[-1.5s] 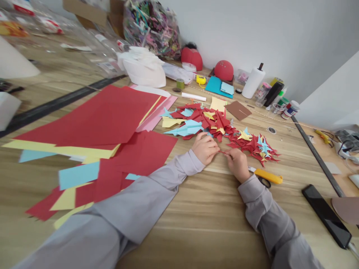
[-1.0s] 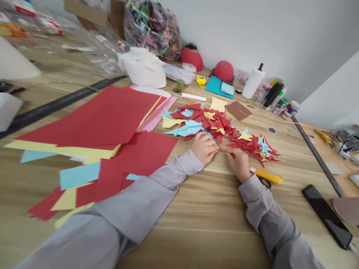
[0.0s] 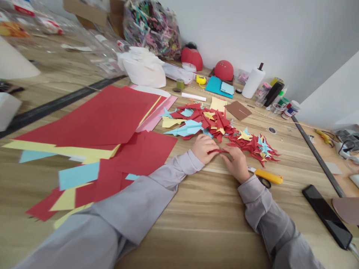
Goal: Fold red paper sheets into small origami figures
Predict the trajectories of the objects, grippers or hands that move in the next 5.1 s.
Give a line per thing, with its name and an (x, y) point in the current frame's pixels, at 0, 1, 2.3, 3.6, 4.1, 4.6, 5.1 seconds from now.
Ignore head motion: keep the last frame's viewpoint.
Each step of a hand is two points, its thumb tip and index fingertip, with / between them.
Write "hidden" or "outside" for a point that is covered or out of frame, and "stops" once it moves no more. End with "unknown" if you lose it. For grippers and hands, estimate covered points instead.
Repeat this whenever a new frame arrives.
left hand: (220, 151)/(219, 151) (221, 153)/(220, 153) (223, 154)/(221, 155) (223, 155)/(219, 155) (223, 152)/(219, 157) (222, 147)/(217, 158) (222, 155)/(221, 154)
right hand: (221, 155)/(221, 150) (222, 155)/(218, 153) stops

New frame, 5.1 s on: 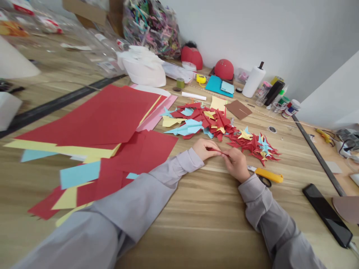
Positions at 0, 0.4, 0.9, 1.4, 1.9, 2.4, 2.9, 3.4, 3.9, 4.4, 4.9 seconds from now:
small red folded paper figure: (219, 152) (219, 151) (220, 151) (220, 152) (220, 152) (220, 153) (221, 152) (218, 150) (221, 145) (220, 143) (220, 141)
left hand: (223, 154)/(221, 153) (223, 154)/(221, 153) (222, 153)/(222, 153) (222, 155)/(221, 153) (222, 155)/(222, 152) (223, 155)/(221, 155) (223, 153)/(218, 152) (222, 145)/(220, 148) (220, 144)/(219, 141) (218, 141)/(217, 139) (217, 141)/(217, 138)
right hand: (223, 155)/(219, 155) (223, 155)/(219, 154) (223, 154)/(220, 155) (222, 156)/(220, 155) (222, 156)/(220, 155) (222, 157)/(220, 159) (223, 155)/(219, 156) (226, 149)/(224, 154) (234, 144)/(229, 147) (237, 144)/(234, 139) (242, 143)/(238, 135)

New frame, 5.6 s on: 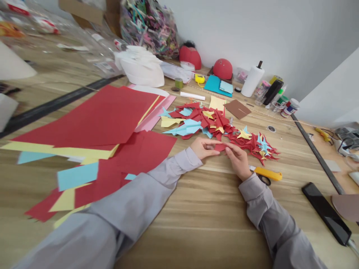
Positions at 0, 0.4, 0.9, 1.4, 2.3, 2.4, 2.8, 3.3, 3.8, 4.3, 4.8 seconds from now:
left hand: (220, 154)/(222, 143) (221, 153)/(221, 148) (221, 152)/(220, 151) (222, 153)/(221, 152) (222, 152)/(219, 151) (222, 152)/(219, 151) (221, 152)/(218, 150) (222, 153)/(218, 150) (221, 151)/(217, 149) (222, 150)/(218, 146) (223, 154)/(219, 146)
right hand: (226, 149)/(223, 143) (225, 150)/(225, 144) (223, 151)/(221, 147) (223, 152)/(222, 149) (222, 152)/(221, 150) stops

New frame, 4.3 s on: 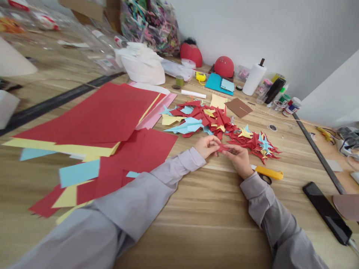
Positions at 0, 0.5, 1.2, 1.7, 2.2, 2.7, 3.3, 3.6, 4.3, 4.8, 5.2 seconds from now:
left hand: (224, 148)/(220, 144) (224, 152)/(221, 145) (223, 152)/(222, 145) (224, 154)/(222, 144) (221, 152)/(222, 148) (218, 144)/(218, 144) (224, 150)/(220, 144) (224, 147)/(226, 134) (224, 146)/(225, 142) stops
right hand: (222, 152)/(223, 146) (222, 153)/(223, 147) (223, 153)/(224, 147) (222, 153)/(222, 146) (225, 150)/(223, 143) (223, 153)/(219, 148) (228, 148)/(228, 145) (229, 149)/(224, 151) (229, 149)/(225, 143) (224, 150)/(224, 149) (224, 149)/(224, 150)

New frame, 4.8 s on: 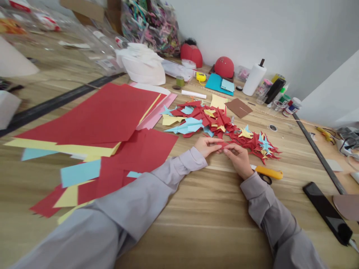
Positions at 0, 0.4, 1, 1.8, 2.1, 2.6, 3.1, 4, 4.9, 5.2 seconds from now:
left hand: (224, 148)/(225, 141) (225, 149)/(225, 144) (225, 149)/(225, 145) (224, 149)/(224, 143) (224, 150)/(224, 144) (224, 149)/(223, 143) (223, 149)/(223, 143) (223, 150)/(223, 144) (225, 150)/(226, 139) (220, 144)/(220, 132)
right hand: (224, 150)/(224, 149) (224, 149)/(224, 150) (224, 149)/(224, 149) (226, 147)/(226, 149) (225, 148)/(226, 149) (225, 148)/(226, 149) (228, 146)/(231, 144) (224, 151)/(227, 142) (226, 148)/(228, 143) (233, 146)/(232, 141)

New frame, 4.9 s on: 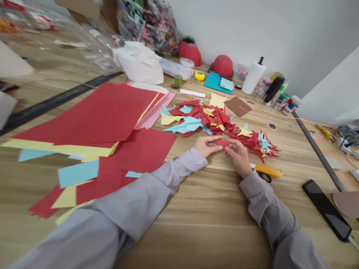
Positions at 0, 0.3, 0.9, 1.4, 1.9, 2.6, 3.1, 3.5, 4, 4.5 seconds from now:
small red folded paper figure: (223, 143) (225, 141) (228, 140) (229, 141) (232, 142) (232, 146) stops
left hand: (224, 148)/(225, 138) (219, 143)/(219, 131) (223, 146)/(220, 142) (224, 148)/(222, 143) (225, 150)/(225, 146) (223, 151)/(226, 150) (223, 151)/(226, 149) (224, 150)/(226, 148) (222, 151)/(224, 135) (224, 150)/(224, 139)
right hand: (225, 147)/(227, 142) (232, 145)/(231, 139) (237, 141)/(240, 139) (225, 147)/(223, 147) (225, 148)/(227, 147) (224, 150)/(230, 147) (225, 150)/(229, 147) (224, 149)/(229, 146) (225, 150)/(228, 147) (225, 149)/(226, 151)

